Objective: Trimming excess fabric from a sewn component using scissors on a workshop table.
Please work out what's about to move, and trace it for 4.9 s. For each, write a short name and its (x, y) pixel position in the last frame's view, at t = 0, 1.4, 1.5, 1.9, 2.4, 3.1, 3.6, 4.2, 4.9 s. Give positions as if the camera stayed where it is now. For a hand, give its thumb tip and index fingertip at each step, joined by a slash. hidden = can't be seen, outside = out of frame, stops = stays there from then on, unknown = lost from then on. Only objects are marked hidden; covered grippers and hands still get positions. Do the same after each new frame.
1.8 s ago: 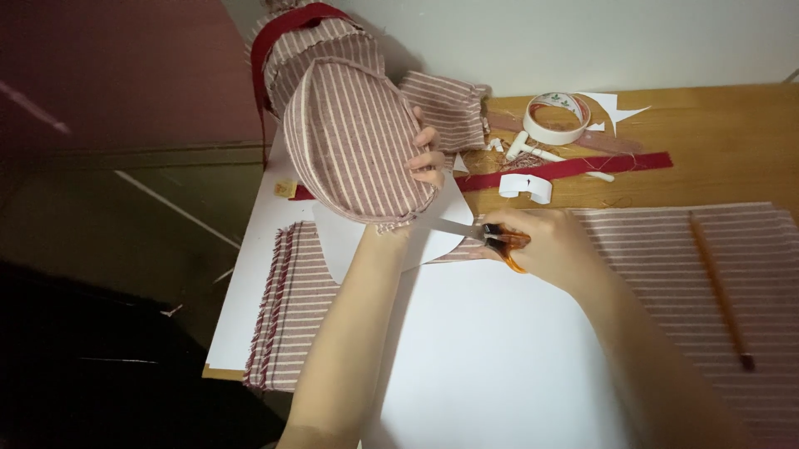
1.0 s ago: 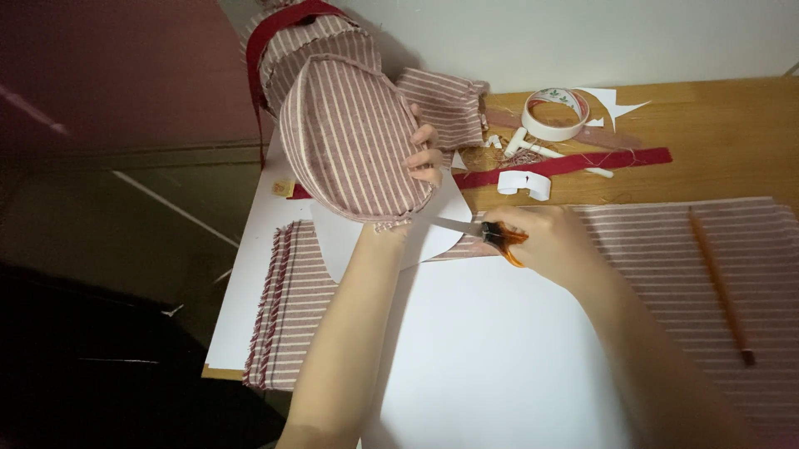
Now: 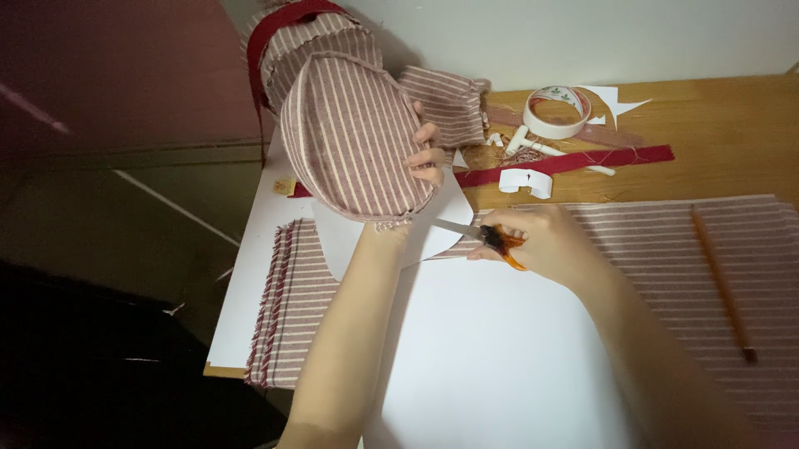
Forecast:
round striped fabric pouch: (360, 140) (367, 140) (372, 142) (389, 143) (388, 141) (399, 144) (406, 145) (357, 144) (335, 152)
orange-handled scissors: (478, 233) (506, 233) (513, 234) (511, 241) (510, 231) (491, 246) (492, 246) (477, 245) (467, 250)
left hand: (415, 118)/(414, 94) (412, 117)/(427, 98) (416, 117)/(432, 100) (432, 121)/(455, 101) (428, 118)/(453, 102) (425, 120)/(458, 109) (440, 115)/(453, 128) (419, 124)/(420, 102) (396, 121)/(393, 93)
right hand: (478, 252)/(483, 232) (472, 251)/(487, 217) (465, 249)/(490, 220) (459, 256)/(478, 241) (462, 253)/(482, 233) (460, 241)/(480, 227) (464, 233)/(481, 224) (459, 262)/(471, 234) (469, 261)/(470, 244)

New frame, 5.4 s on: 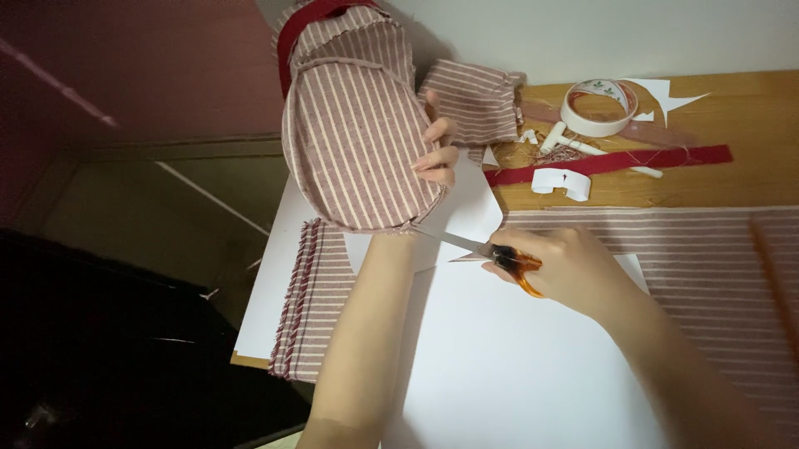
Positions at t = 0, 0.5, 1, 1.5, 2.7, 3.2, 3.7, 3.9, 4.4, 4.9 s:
round striped fabric pouch: (362, 147) (363, 146) (361, 147) (361, 147) (388, 150) (392, 160) (391, 160) (400, 162) (399, 162) (505, 161)
orange-handled scissors: (491, 252) (490, 250) (494, 246) (490, 251) (493, 212) (471, 226) (474, 215) (475, 212) (489, 203) (635, 136)
left hand: (429, 113)/(428, 85) (427, 113)/(429, 85) (425, 112)/(427, 85) (425, 111)/(426, 85) (453, 122)/(492, 101) (453, 148)/(502, 124) (455, 159)/(500, 132) (461, 173)/(499, 146) (470, 162)/(483, 143) (508, 130)/(482, 121)
right hand: (497, 266)/(489, 248) (501, 262)/(492, 243) (493, 270)/(497, 243) (492, 271)/(491, 248) (502, 263)/(507, 203) (493, 261)/(485, 217) (497, 251)/(489, 205) (496, 251)/(490, 202) (508, 236)/(501, 191) (601, 164)/(611, 139)

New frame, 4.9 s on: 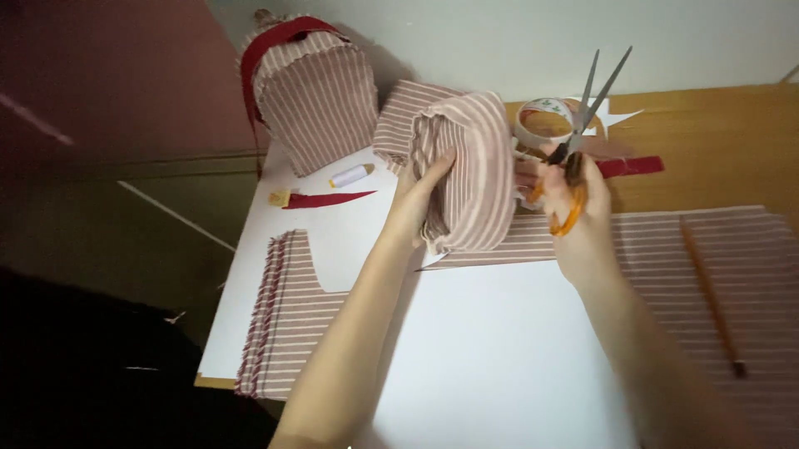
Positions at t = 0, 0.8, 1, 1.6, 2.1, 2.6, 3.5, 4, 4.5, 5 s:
round striped fabric pouch: (463, 172) (493, 177) (480, 185) (474, 186) (470, 183) (470, 176) (478, 178) (498, 143) (436, 122) (408, 109)
orange-handled scissors: (574, 147) (586, 148) (565, 153) (551, 163) (551, 163) (563, 159) (568, 160) (597, 146) (556, 144) (531, 166)
left hand: (463, 143)/(441, 135) (412, 132)/(446, 140) (403, 133)/(445, 139) (410, 152)/(442, 151) (403, 153)/(435, 149) (405, 152)/(435, 147) (403, 144)/(433, 140) (436, 150)/(458, 151) (377, 137)/(416, 127) (371, 141)/(396, 131)
right hand: (547, 173)/(555, 150) (549, 166)/(560, 157) (536, 166)/(541, 162) (529, 177)/(532, 167) (517, 202)/(543, 161) (521, 187)/(553, 150) (529, 182)/(529, 180) (565, 151)/(551, 140) (542, 173)/(542, 137) (523, 188)/(505, 176)

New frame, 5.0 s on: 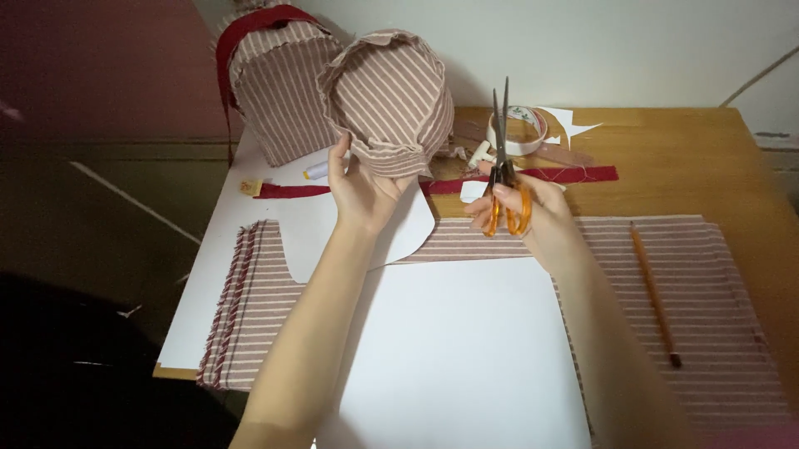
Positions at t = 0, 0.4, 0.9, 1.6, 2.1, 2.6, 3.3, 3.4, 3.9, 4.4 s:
round striped fabric pouch: (387, 105) (392, 101) (391, 98) (392, 99) (406, 108) (412, 111) (413, 112) (413, 112) (436, 125) (439, 129)
orange-handled scissors: (502, 167) (470, 193) (489, 217) (472, 201) (474, 184) (478, 182) (485, 179) (500, 172) (541, 150) (569, 149)
left hand: (349, 134)/(374, 126) (355, 126)/(383, 113) (350, 125)/(381, 112) (374, 132)/(384, 113) (385, 135)/(398, 122) (383, 136)/(410, 130) (379, 134)/(408, 128) (381, 136)/(407, 128) (438, 163)/(408, 128) (437, 160)/(414, 130)
right hand: (494, 187)/(478, 175) (457, 242)/(453, 201) (460, 267)/(453, 235) (458, 240)/(467, 189) (462, 224)/(480, 180) (467, 222)/(487, 178) (472, 215)/(494, 172) (482, 203)/(508, 160) (497, 171)/(561, 146) (520, 162)/(577, 146)

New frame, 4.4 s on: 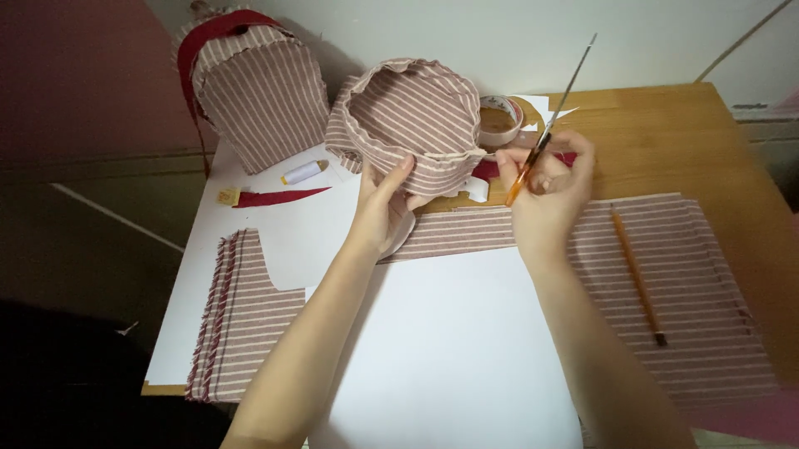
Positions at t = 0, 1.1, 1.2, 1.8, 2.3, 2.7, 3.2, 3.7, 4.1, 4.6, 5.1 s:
round striped fabric pouch: (413, 126) (409, 125) (413, 126) (400, 120) (391, 118) (385, 120) (381, 119) (381, 121) (380, 120) (385, 115) (387, 110)
orange-handled scissors: (543, 137) (536, 140) (525, 143) (539, 138) (488, 147) (456, 164) (457, 163) (457, 164) (456, 166) (453, 183) (435, 205)
left hand: (412, 157)/(389, 128) (405, 158)/(384, 131) (409, 159)/(387, 130) (384, 146)/(385, 130) (351, 138)/(376, 135) (346, 135)/(374, 135) (341, 133)/(372, 133) (344, 136)/(373, 135) (343, 134)/(371, 135) (353, 140)/(377, 139) (355, 156)/(383, 144)
right hand: (496, 154)/(550, 133) (482, 159)/(536, 131) (480, 162)/(529, 136) (489, 157)/(535, 134) (466, 188)/(487, 129) (466, 202)/(466, 153) (470, 203)/(471, 157) (475, 204)/(471, 158) (473, 205)/(469, 159) (463, 229)/(449, 184) (449, 248)/(421, 221)

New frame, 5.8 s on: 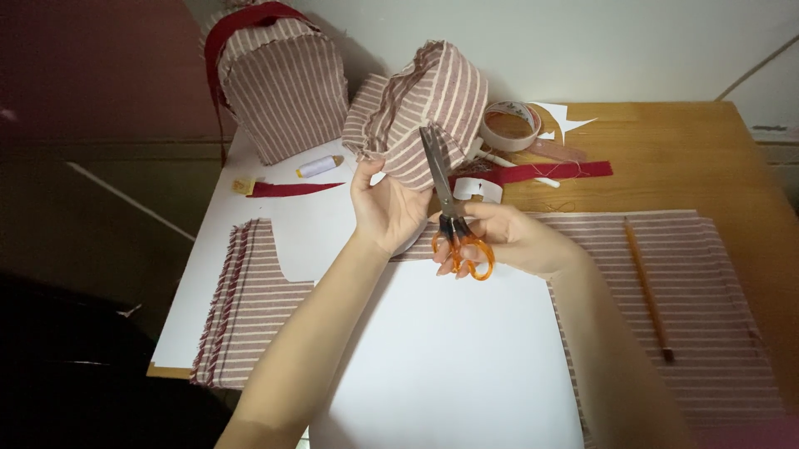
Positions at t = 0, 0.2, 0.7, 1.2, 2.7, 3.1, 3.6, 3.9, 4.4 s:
orange-handled scissors: (448, 211) (448, 211) (447, 210) (446, 212) (463, 204) stops
left hand: (385, 163)/(413, 150) (383, 163)/(413, 150) (384, 162)/(416, 148) (386, 163)/(419, 150) (402, 174)/(437, 163) stops

